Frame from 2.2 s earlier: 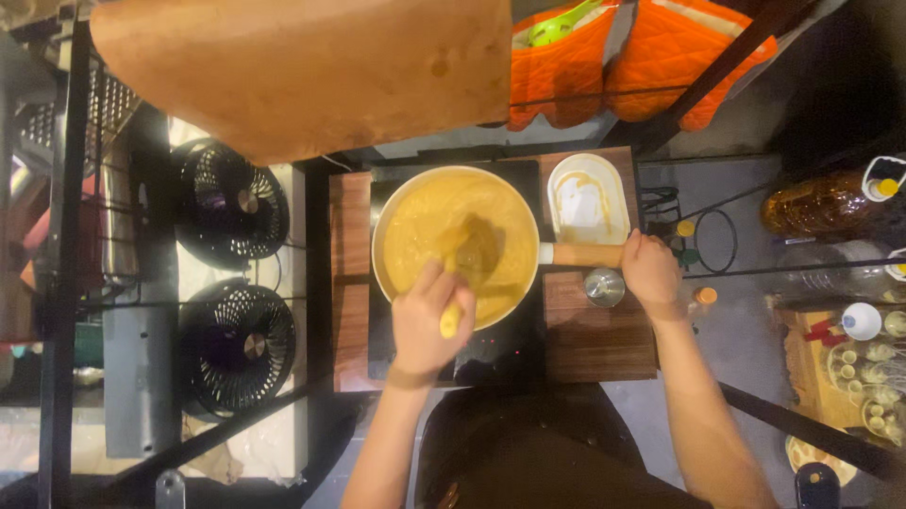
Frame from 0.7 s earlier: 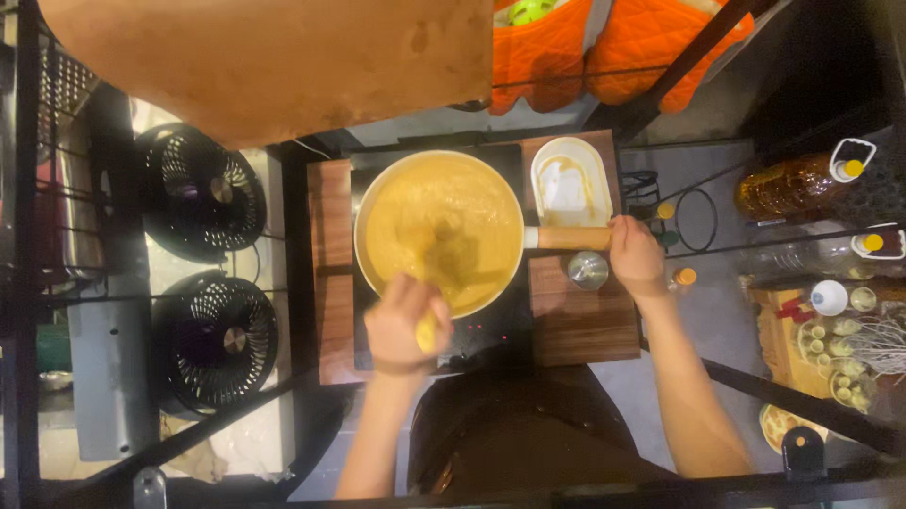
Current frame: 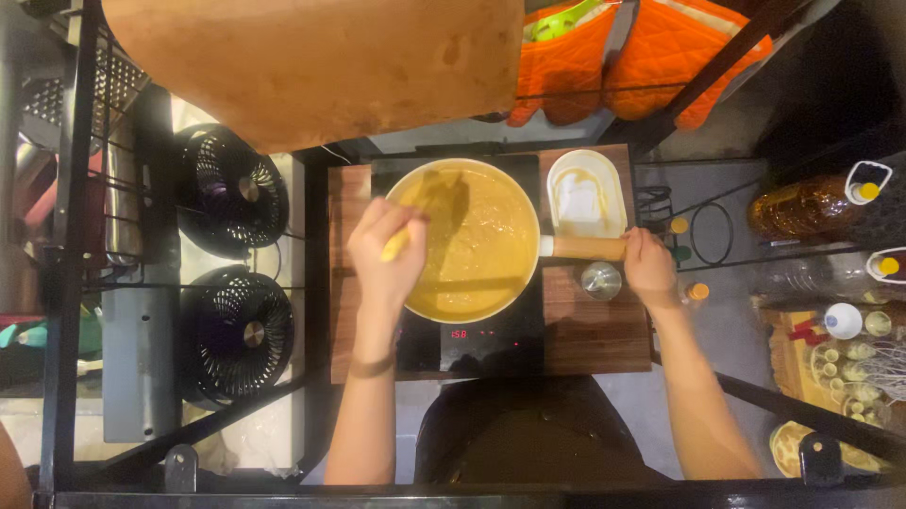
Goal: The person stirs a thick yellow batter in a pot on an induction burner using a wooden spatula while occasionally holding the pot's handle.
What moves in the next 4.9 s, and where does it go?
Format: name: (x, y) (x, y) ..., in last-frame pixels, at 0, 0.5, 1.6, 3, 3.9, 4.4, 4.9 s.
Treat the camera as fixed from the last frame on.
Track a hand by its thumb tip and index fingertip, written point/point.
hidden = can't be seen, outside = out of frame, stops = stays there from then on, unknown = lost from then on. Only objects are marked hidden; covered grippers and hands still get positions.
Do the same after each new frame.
yellow spatula: (411, 228) (412, 258) (444, 272) (460, 277) (432, 291) (463, 328) (455, 287)
left hand: (414, 219)/(423, 220) (404, 247)/(414, 252) (448, 275)/(454, 278) (471, 288)/(473, 288) (450, 295)/(450, 294) (473, 329)/(469, 335) (469, 301)/(470, 302)

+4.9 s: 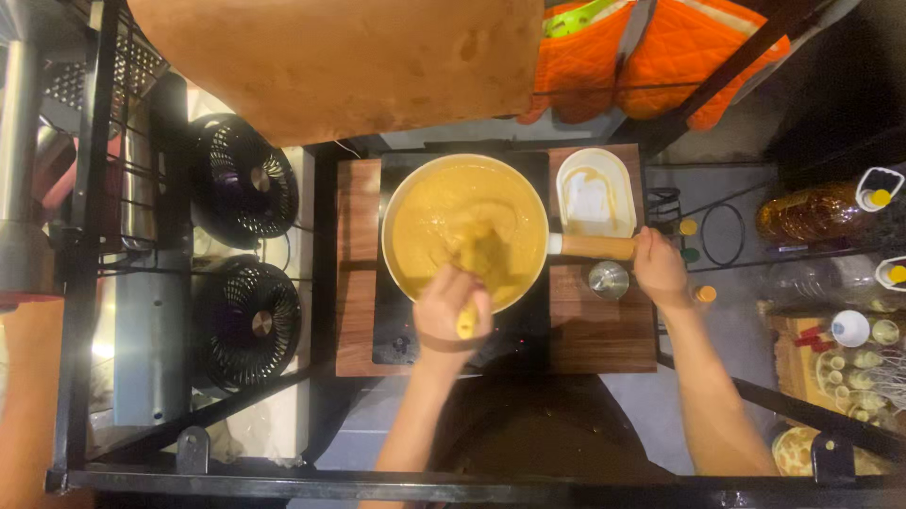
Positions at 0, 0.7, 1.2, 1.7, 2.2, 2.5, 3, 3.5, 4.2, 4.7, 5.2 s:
yellow spatula: (467, 279) (462, 266) (455, 306) (445, 296) (407, 293) (452, 277) (439, 311) (479, 308) (461, 282) (511, 302) (504, 292)
left hand: (481, 293)/(481, 294) (475, 279)/(475, 278) (466, 305)/(468, 308) (446, 299)/(452, 301) (407, 303)/(409, 302) (456, 288)/(453, 296) (453, 323)/(452, 326) (485, 317)/(482, 323) (482, 293)/(480, 299) (517, 303)/(517, 307) (523, 301)/(517, 305)

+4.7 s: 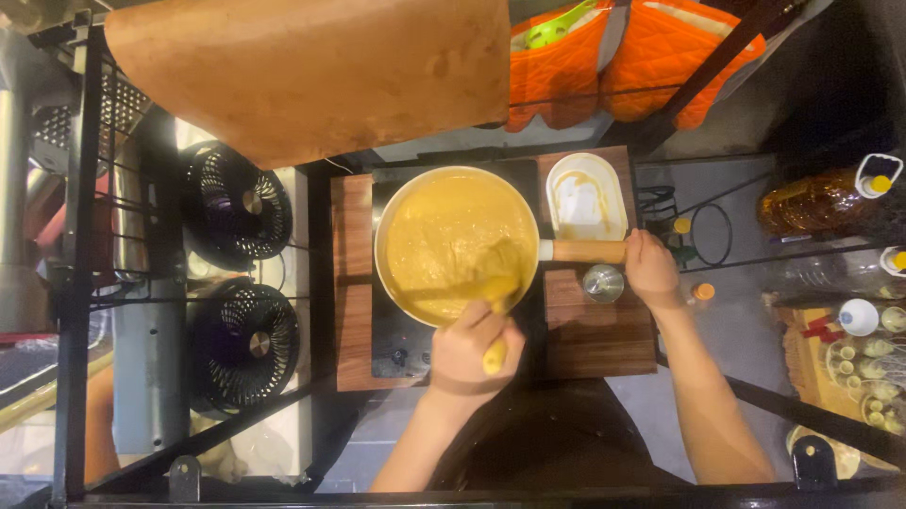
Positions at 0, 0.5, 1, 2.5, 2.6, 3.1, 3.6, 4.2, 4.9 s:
yellow spatula: (500, 315) (493, 306) (488, 303) (422, 264) (447, 286) (431, 319) (418, 288) (445, 323) (443, 292)
left hand: (506, 316)/(506, 320) (512, 313)/(507, 317) (497, 316)/(494, 318) (421, 268)/(426, 272) (449, 299)/(450, 303) (434, 323)/(431, 323) (434, 311)/(432, 308) (445, 346)/(445, 346) (461, 312)/(459, 310)

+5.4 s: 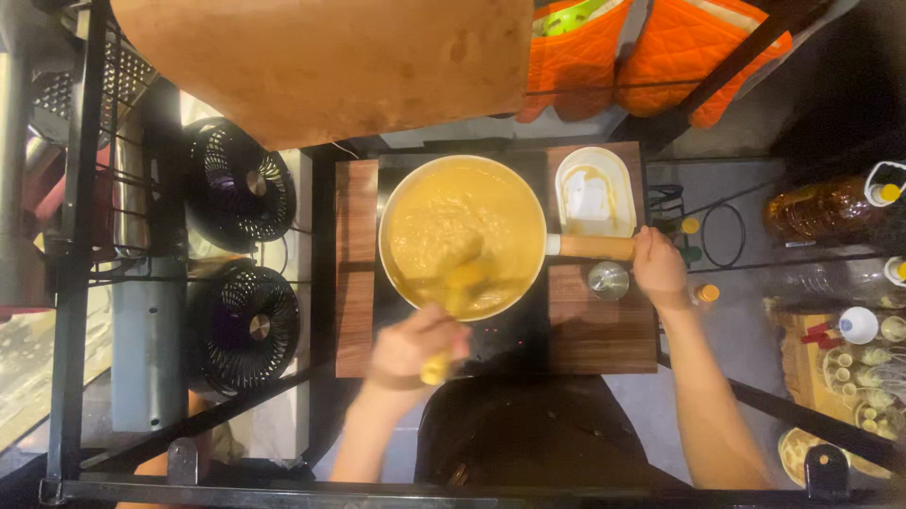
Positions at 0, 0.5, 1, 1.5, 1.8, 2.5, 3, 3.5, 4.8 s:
yellow spatula: (450, 317) (425, 298) (420, 304) (420, 307) (459, 326) (446, 285) (469, 302) (439, 318) (408, 265)
left hand: (459, 330)/(456, 330) (441, 313)/(435, 315) (437, 327)/(427, 331) (434, 327)/(429, 328) (466, 361)/(460, 352) (459, 305)/(457, 302) (474, 324)/(471, 324) (454, 340)/(449, 333) (423, 269)/(419, 273)

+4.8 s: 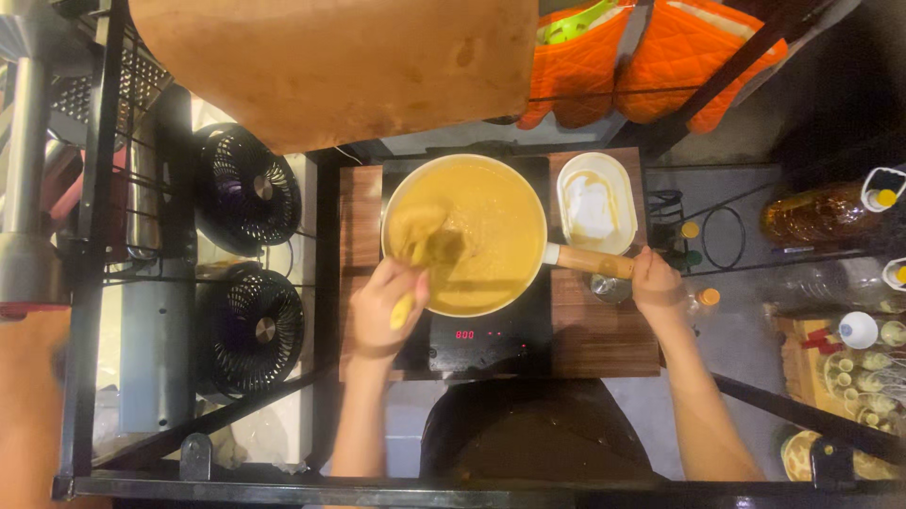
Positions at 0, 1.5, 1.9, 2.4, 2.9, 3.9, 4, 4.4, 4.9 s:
yellow spatula: (412, 269) (447, 263) (442, 252) (427, 265) (453, 320) (430, 273) (456, 284) (473, 289) (441, 287)
left hand: (427, 273)/(423, 276) (466, 270)/(464, 263) (456, 256)/(450, 260) (437, 266)/(433, 274) (458, 328)/(453, 334) (451, 293)/(443, 297) (480, 302)/(474, 301) (485, 308)/(478, 311) (465, 306)/(455, 307)

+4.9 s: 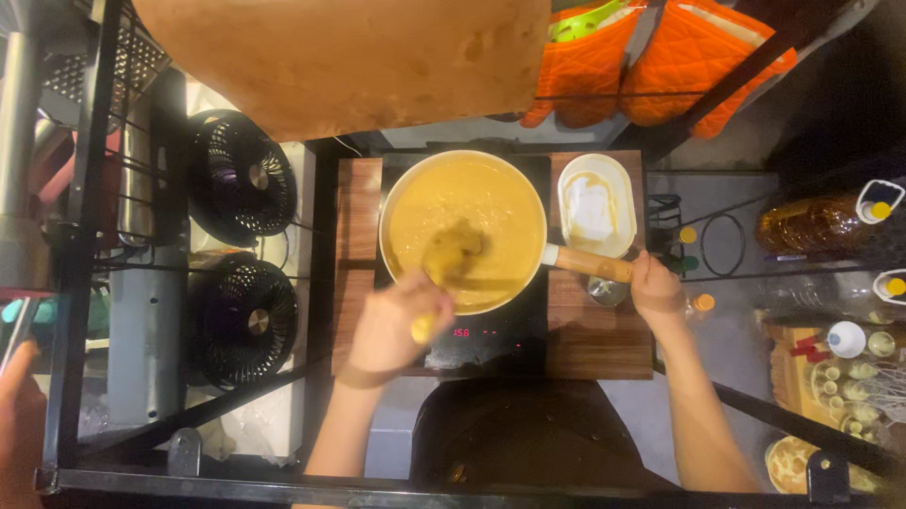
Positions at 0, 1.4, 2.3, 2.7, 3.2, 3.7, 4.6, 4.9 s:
yellow spatula: (436, 288) (470, 307) (424, 263) (428, 322) (438, 321) (434, 316) (446, 276) (403, 294)
left hand: (460, 309)/(450, 309) (483, 334)/(471, 333) (453, 277)/(440, 283) (447, 343)/(437, 349) (452, 337)/(440, 343) (449, 338)/(440, 338) (453, 300)/(439, 286) (357, 323)/(379, 316)

